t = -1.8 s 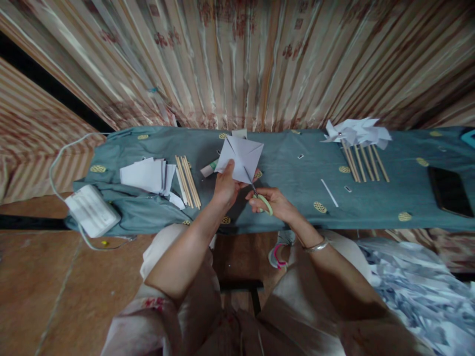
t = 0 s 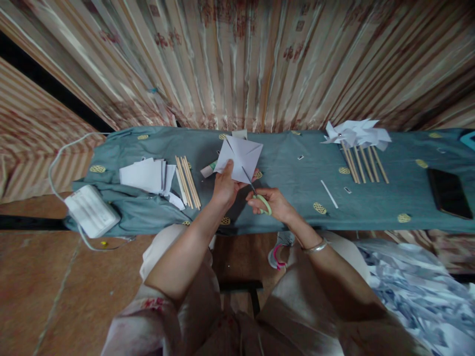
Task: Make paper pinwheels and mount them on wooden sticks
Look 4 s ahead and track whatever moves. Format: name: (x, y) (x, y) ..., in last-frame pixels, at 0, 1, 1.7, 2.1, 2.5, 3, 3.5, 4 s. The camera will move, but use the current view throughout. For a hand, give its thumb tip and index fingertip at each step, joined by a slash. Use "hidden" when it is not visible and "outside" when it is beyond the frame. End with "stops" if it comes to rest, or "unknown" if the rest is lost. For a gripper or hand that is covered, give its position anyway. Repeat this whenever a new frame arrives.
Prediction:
white paper square with diagonal cuts: (239, 158) (240, 159) (240, 160) (226, 157) (242, 174) (254, 193) stops
green-handled scissors: (256, 194) (256, 194) (255, 195) (265, 202) (288, 183) (291, 182) (294, 186) (294, 186)
left hand: (232, 160)/(239, 155) (233, 162)/(239, 157) (234, 159)/(238, 156) (221, 158)/(226, 152) (235, 174)/(244, 171) (256, 202)/(263, 210) (253, 206)/(257, 196) (250, 212)/(253, 203)
right hand: (246, 202)/(248, 203) (246, 202)/(248, 202) (245, 203)/(247, 204) (254, 216)/(257, 207) (289, 190)/(295, 180) (294, 188)/(296, 185) (257, 186)/(265, 169) (267, 183)/(265, 169)

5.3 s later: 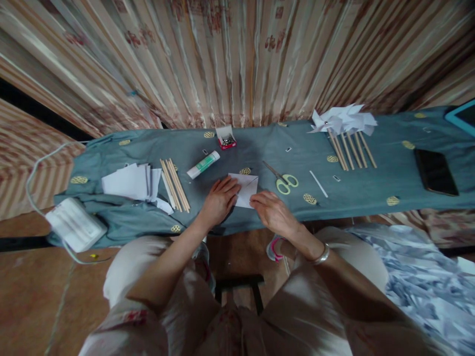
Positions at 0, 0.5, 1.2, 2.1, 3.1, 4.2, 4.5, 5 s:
green and white glue stick: (203, 164) (203, 164) (205, 165) (241, 168) hidden (252, 172) stops
white glue stick cap: (193, 173) (193, 173) (193, 172) (224, 181) (199, 173) stops
left hand: (236, 197)/(242, 188) (236, 196)/(242, 189) (198, 174)/(197, 167) (229, 176)/(232, 180) (241, 208)/(245, 201) stops
right hand: (254, 207)/(248, 210) (261, 203)/(253, 209) (252, 178)/(241, 180) (238, 166)/(240, 173) unknown

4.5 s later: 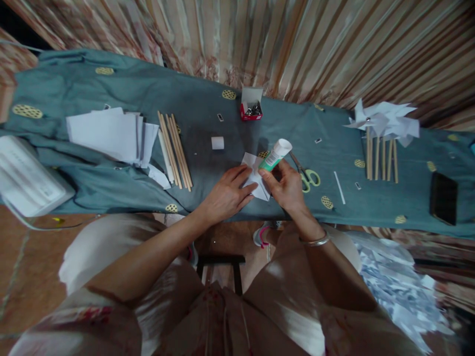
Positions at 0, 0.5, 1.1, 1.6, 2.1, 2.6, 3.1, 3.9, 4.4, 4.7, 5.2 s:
green and white glue stick: (275, 157) (272, 155) (265, 160) (264, 163) (270, 158) (275, 153) (278, 154) (279, 161) (276, 163) (273, 161) (271, 156)
right hand: (260, 169)/(266, 172) (257, 169)/(263, 171) (253, 173)/(260, 173) (253, 178)/(259, 176) unknown

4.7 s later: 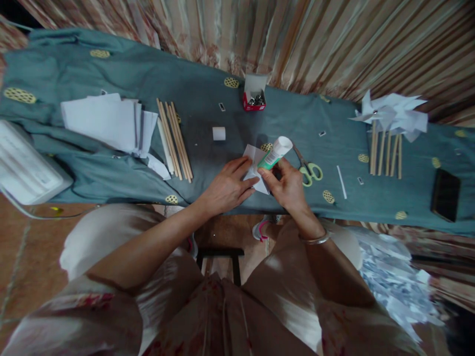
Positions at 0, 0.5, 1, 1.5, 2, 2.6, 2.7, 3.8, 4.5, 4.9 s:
white paper square with diagonal cuts: (256, 169) (256, 170) (256, 170) (257, 169) (257, 170) (259, 169) (261, 169) (268, 169) stops
green and white glue stick: (275, 153) (273, 148) (279, 146) (282, 151) (278, 155) (286, 148) (300, 142) (283, 136) (270, 141) (268, 143)
white glue stick cap: (219, 133) (219, 133) (219, 133) (219, 133) (219, 133) (219, 133) (219, 133) (241, 145) (243, 144) (246, 145)
left hand: (254, 190)/(257, 181) (253, 190)/(257, 181) (254, 191)/(256, 181) (254, 191)/(257, 182) (254, 191)/(258, 182) (253, 191)/(257, 183) (253, 191)/(256, 183) (242, 154)/(239, 139) (244, 154)/(242, 139) (248, 154)/(244, 142)
right hand: (260, 169)/(267, 173) (258, 163)/(263, 164) (262, 161)/(268, 161) (265, 165)/(271, 166) (262, 170)/(269, 172) (269, 158)/(272, 163) (279, 151)/(278, 157) (285, 134)/(280, 141) (276, 138)/(273, 144) (269, 140)/(266, 145)

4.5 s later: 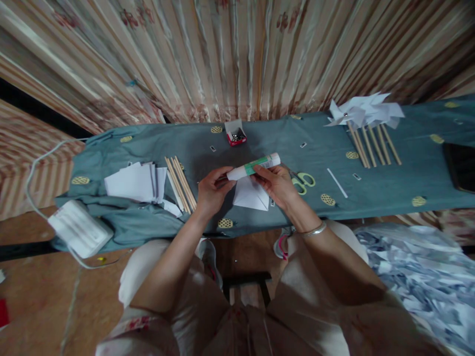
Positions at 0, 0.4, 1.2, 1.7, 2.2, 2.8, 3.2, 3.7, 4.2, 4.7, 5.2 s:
green and white glue stick: (255, 166) (254, 169) (231, 170) (224, 166) (219, 171) stops
white glue stick cap: (233, 175) (235, 176) (216, 178) (211, 179) (207, 180) stops
left hand: (236, 182)/(232, 170) (238, 182)/(234, 172) (224, 181)/(222, 172) (241, 196)/(234, 174) (253, 207)/(253, 205) (256, 214)/(256, 211) (255, 215)/(260, 210) (256, 213)/(262, 212) stops
right hand: (254, 167)/(256, 169) (250, 169)/(251, 171) (255, 171)/(256, 173) (266, 181)/(259, 179) (268, 188)/(260, 185) (262, 208)/(263, 208) (261, 206)/(262, 204) (262, 204)/(262, 203) (262, 203)/(261, 204) (261, 203)/(259, 203) (266, 205)/(253, 203)

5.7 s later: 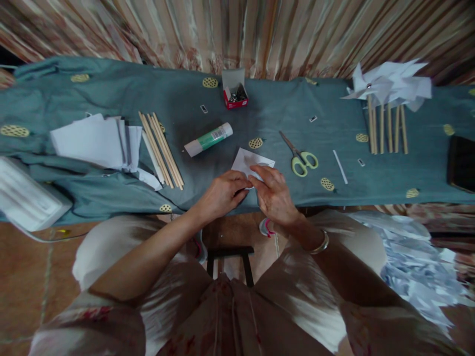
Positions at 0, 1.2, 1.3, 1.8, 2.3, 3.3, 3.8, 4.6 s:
white paper square with diagonal cuts: (250, 167) (241, 171) (242, 171) (240, 171) (242, 176) stops
left hand: (246, 190)/(253, 190) (227, 175)/(232, 172) (232, 179)/(232, 171) (243, 191)/(242, 189) (239, 197)/(240, 197) (239, 202)/(242, 201) stops
right hand: (255, 189)/(241, 179) (266, 180)/(256, 174) (265, 181)/(255, 173) (263, 186)/(249, 178) (257, 196)/(251, 189) (248, 190)/(247, 193) stops

